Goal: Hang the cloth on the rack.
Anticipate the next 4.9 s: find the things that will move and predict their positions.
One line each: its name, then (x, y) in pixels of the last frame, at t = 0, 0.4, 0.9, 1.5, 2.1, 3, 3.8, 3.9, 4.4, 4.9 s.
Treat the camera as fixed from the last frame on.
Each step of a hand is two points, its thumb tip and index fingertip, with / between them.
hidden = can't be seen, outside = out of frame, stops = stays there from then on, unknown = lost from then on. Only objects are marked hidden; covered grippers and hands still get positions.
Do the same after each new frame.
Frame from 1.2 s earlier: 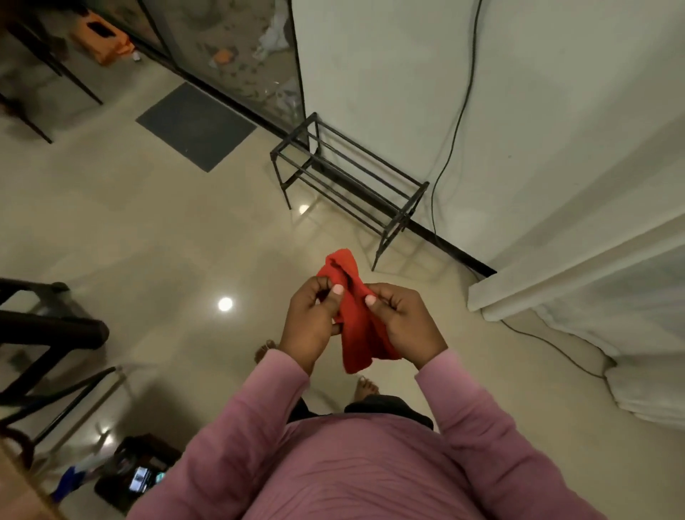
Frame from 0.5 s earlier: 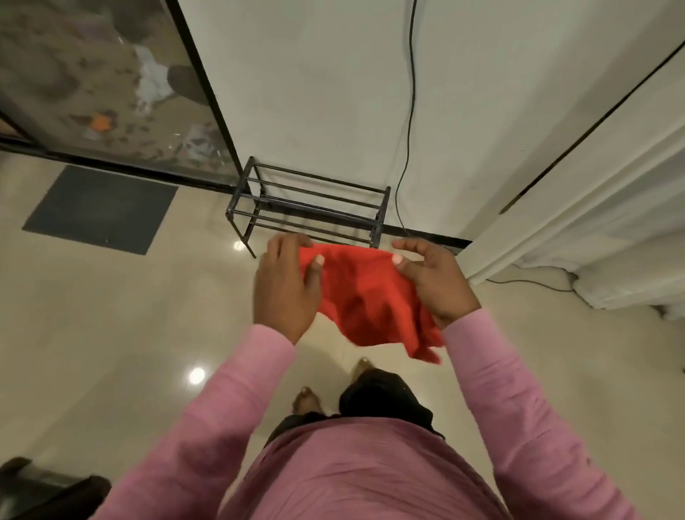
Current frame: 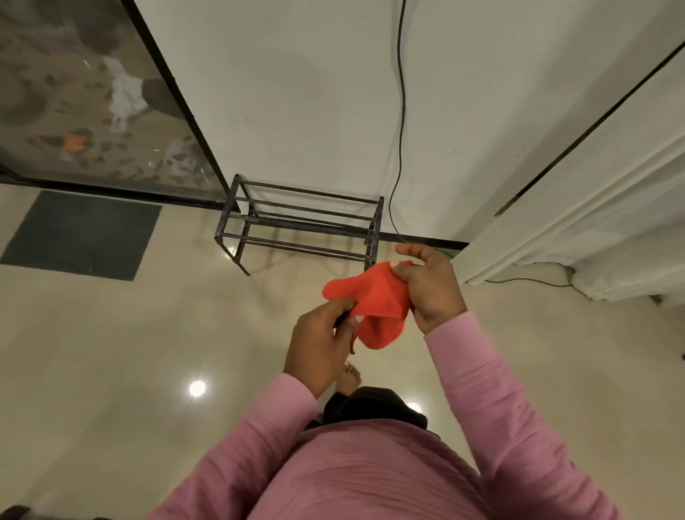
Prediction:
red cloth: (377, 300) (352, 271) (324, 272) (276, 224) (262, 193) (279, 191) (285, 184) (286, 179) (289, 190) (291, 216)
left hand: (356, 315)/(363, 306) (348, 272)/(355, 275) (273, 255)/(278, 252) (189, 185)/(197, 183) (150, 154)/(170, 145) (198, 164)/(204, 162) (212, 156)/(216, 150) (214, 153)/(218, 148) (218, 173)/(223, 172) (223, 209)/(229, 210)
right hand: (390, 263)/(395, 247) (356, 272)/(368, 269) (380, 248)/(371, 245) (332, 215)/(331, 197) (362, 189)/(355, 181) (354, 192)/(353, 191) (358, 175)/(356, 174) (360, 172)/(357, 170) (357, 189)/(354, 189) (351, 222)/(350, 222)

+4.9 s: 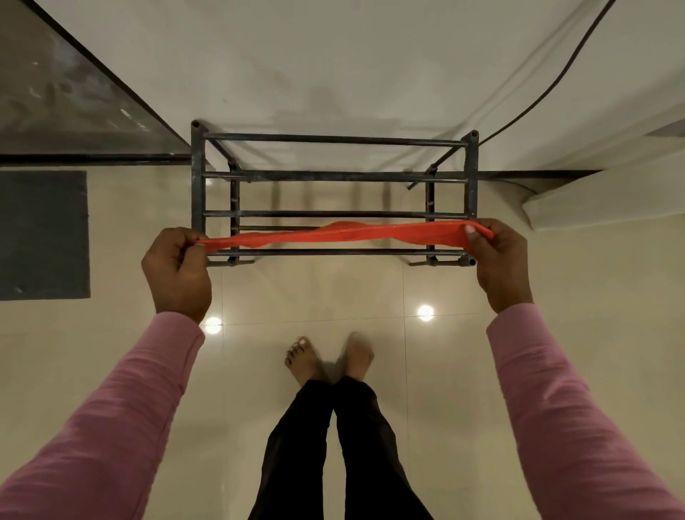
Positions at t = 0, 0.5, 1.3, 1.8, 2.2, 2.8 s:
red cloth: (345, 233) (334, 282) (333, 287) (334, 259) (334, 265) (334, 268)
left hand: (199, 245)/(210, 240) (220, 291)/(211, 286) (251, 319)/(241, 308) (256, 297)/(252, 294) (252, 291)/(247, 284) (265, 260)/(259, 243)
right hand: (468, 227)/(462, 224) (455, 293)/(454, 288) (411, 336)/(409, 330) (402, 293)/(403, 290) (421, 287)/(425, 277) (408, 267)/(411, 251)

